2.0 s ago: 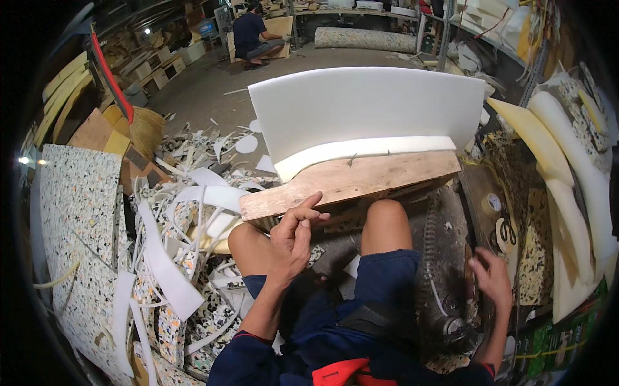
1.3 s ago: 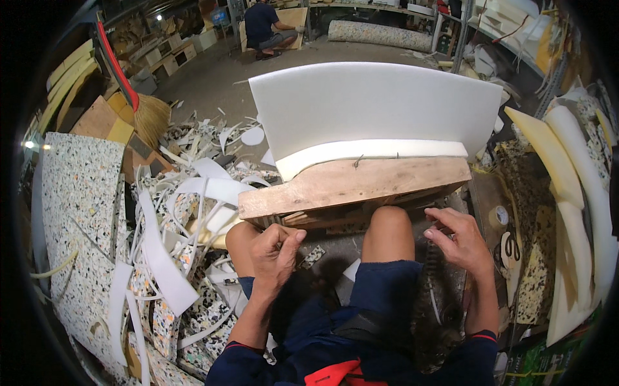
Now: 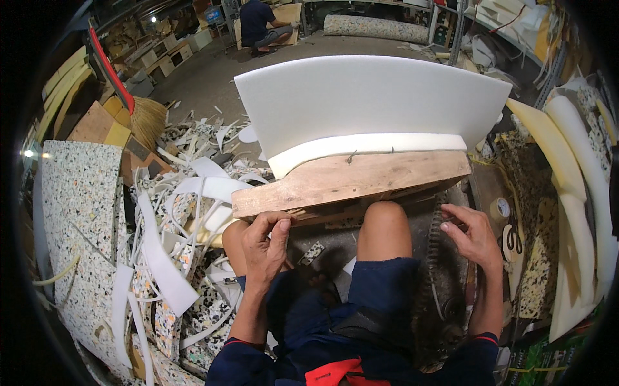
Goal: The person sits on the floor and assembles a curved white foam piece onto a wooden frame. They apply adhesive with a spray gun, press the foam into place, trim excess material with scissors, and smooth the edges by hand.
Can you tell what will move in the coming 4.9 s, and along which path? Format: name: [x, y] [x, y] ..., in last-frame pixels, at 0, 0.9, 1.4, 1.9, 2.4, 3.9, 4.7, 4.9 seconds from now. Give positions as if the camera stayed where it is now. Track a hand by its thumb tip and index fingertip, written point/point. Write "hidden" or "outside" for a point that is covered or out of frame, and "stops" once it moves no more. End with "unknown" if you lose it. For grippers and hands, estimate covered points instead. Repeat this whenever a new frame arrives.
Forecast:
large white foam sheet: [370, 96] [387, 98] [394, 130] [387, 171] [392, 179] [395, 180] [377, 177] [344, 177]
left hand: [284, 218]/[288, 219] [358, 88]/[357, 55] [369, 116]/[384, 107] [361, 207]/[381, 183] [363, 222]/[373, 200] [360, 222]/[370, 202] [269, 204]/[239, 203] [286, 188]/[284, 192]
right hand: [445, 226]/[447, 207] [413, 88]/[407, 51] [430, 125]/[412, 109] [431, 196]/[415, 179] [414, 212]/[408, 193] [391, 174]/[409, 139] [419, 143]/[420, 120] [341, 146]/[338, 121]

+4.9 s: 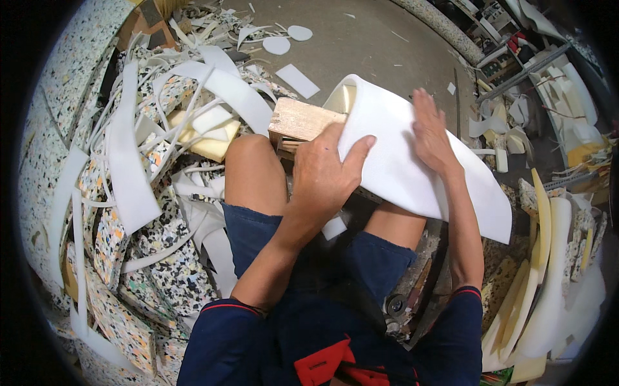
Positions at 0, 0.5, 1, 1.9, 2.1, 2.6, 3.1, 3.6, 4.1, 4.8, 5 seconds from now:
large white foam sheet: [411, 154] [399, 154] [392, 160] [415, 166] [413, 164] [420, 168] [425, 165] [424, 177] [416, 162] [408, 163] [417, 170]
left hand: [368, 137]/[354, 137] [338, 182]/[338, 186] [326, 186]/[329, 195] [308, 178]/[313, 179] [312, 178]/[313, 176] [356, 186]/[381, 159] [339, 193]/[359, 175] [332, 189]/[352, 173] [395, 224]/[390, 173] [380, 123]/[365, 74] [410, 149]/[402, 102]
right hand: [413, 120]/[416, 93] [356, 133]/[369, 86] [339, 142]/[353, 93] [312, 197]/[338, 139] [378, 199]/[387, 169] [390, 196]/[391, 172] [359, 213]/[375, 175] [427, 168]/[457, 151] [467, 173]/[484, 164] [466, 174]/[483, 163] [437, 160]/[456, 144]

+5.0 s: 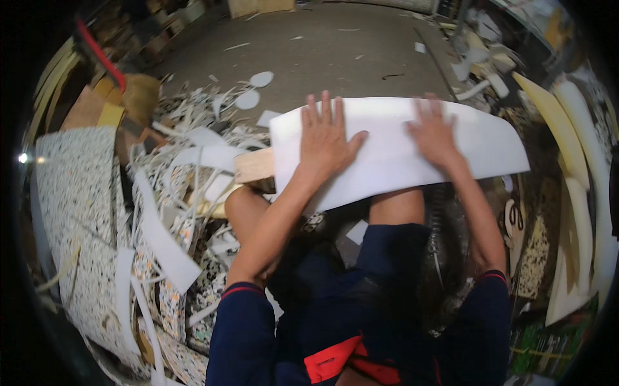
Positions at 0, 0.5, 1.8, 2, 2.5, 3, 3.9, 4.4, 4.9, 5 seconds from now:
left hand: [363, 133]/[335, 98] [360, 121]/[336, 95] [373, 117]/[350, 87] [371, 117]/[350, 86] [379, 138]/[366, 104] [375, 138]/[363, 104] unknown
right hand: [405, 126]/[417, 100] [409, 110]/[419, 88] [425, 111]/[432, 91] [390, 132]/[398, 101] [377, 143]/[389, 107] [364, 160]/[379, 115] [363, 163]/[379, 117] [367, 162]/[380, 118] [405, 142]/[426, 111] [425, 131]/[449, 107]

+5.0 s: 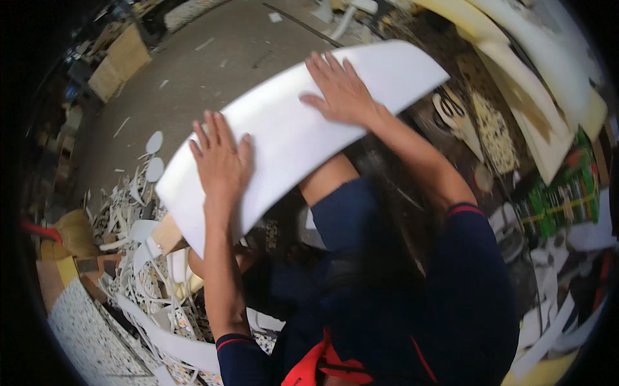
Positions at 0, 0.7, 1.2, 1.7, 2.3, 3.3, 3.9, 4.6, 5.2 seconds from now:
large white foam sheet: [285, 135] [305, 118] [300, 124] [300, 124] [300, 124] [323, 116] [319, 119] [326, 119] [293, 124]
long knife with wooden handle: hidden [432, 276] [419, 272] [449, 235] [492, 165] hidden hidden [341, 114] [418, 62]
left hand: [243, 139]/[213, 117] [303, 147]/[288, 104] [279, 133]/[282, 126] [320, 184]/[325, 181] [389, 214]/[386, 216] [382, 121]/[380, 123] [384, 122]/[382, 123] [387, 124]/[387, 125] [383, 138]/[380, 138]
right hand: [302, 96]/[313, 58] [427, 213]/[430, 215] [426, 284]/[428, 279] [449, 313]/[451, 302] [506, 183]/[500, 173] [413, 81]/[411, 59] [418, 88]/[415, 65] [424, 71]/[420, 61] [477, 78]/[470, 67]

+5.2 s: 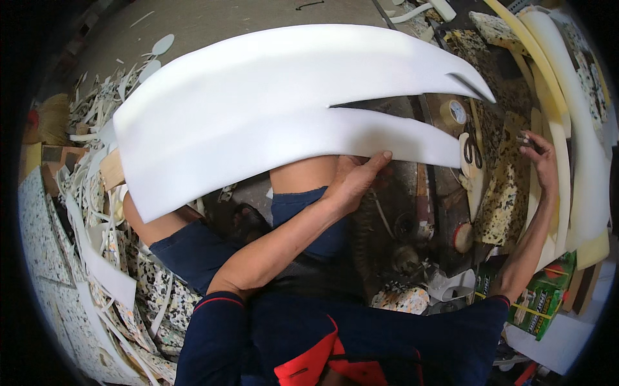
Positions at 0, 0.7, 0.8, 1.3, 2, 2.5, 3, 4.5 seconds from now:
large white foam sheet: [290, 87] [277, 98] [274, 94] [236, 103] [229, 86] [226, 85] [159, 106] [305, 71]
long knife with wooden handle: [474, 92] [424, 103] [422, 96] [366, 97] [256, 121] [178, 146] [125, 4] [403, 189]
left hand: [390, 152]/[385, 149] [406, 163]/[402, 161] [408, 160]/[403, 159] [416, 157]/[412, 150] [426, 165]/[421, 163] [432, 174]/[432, 178] [354, 237]/[356, 210] [374, 111]/[423, 84]
right hand: [522, 148]/[521, 131] [486, 120]/[480, 97] [478, 114]/[472, 93] [426, 106]/[417, 83] [322, 110]/[313, 87] [235, 128]/[230, 110] [263, 46]/outside [370, 218]/[379, 218]

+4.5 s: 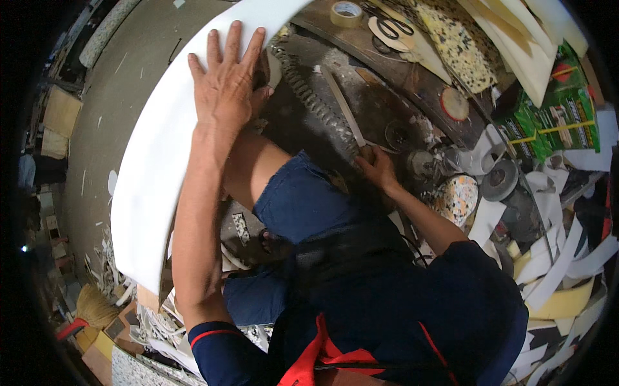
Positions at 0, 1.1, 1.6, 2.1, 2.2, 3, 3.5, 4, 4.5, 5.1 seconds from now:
large white foam sheet: [169, 130] [149, 165] [164, 157] [149, 176] [153, 168] [124, 185] [170, 86] [209, 77] [204, 80] [171, 83]
wooden frame: [150, 297] [150, 297] [150, 297] [150, 297] [150, 297] [155, 238] [183, 157] [214, 167] [212, 171] [185, 173]
long knife with wooden handle: [348, 116] hidden hidden hidden hidden [335, 146] hidden hidden hidden hidden
wide tapered white foam scrap: [205, 364] [205, 364] [205, 364] [205, 364] [205, 364] [205, 364] [205, 364] [205, 364] [200, 360] [222, 357]
left hand: [259, 86]/[265, 30] [169, 171]/[130, 164] unknown
right hand: [357, 158]/[367, 150] [182, 71]/[176, 36] [189, 56]/[192, 20] [202, 46]/[204, 12] [230, 53]/[232, 32] [199, 18]/[210, 44] [210, 1]/[220, 11] [251, 6]/[255, 17] [240, 9]/[246, 14] [223, 12]/[233, 19]

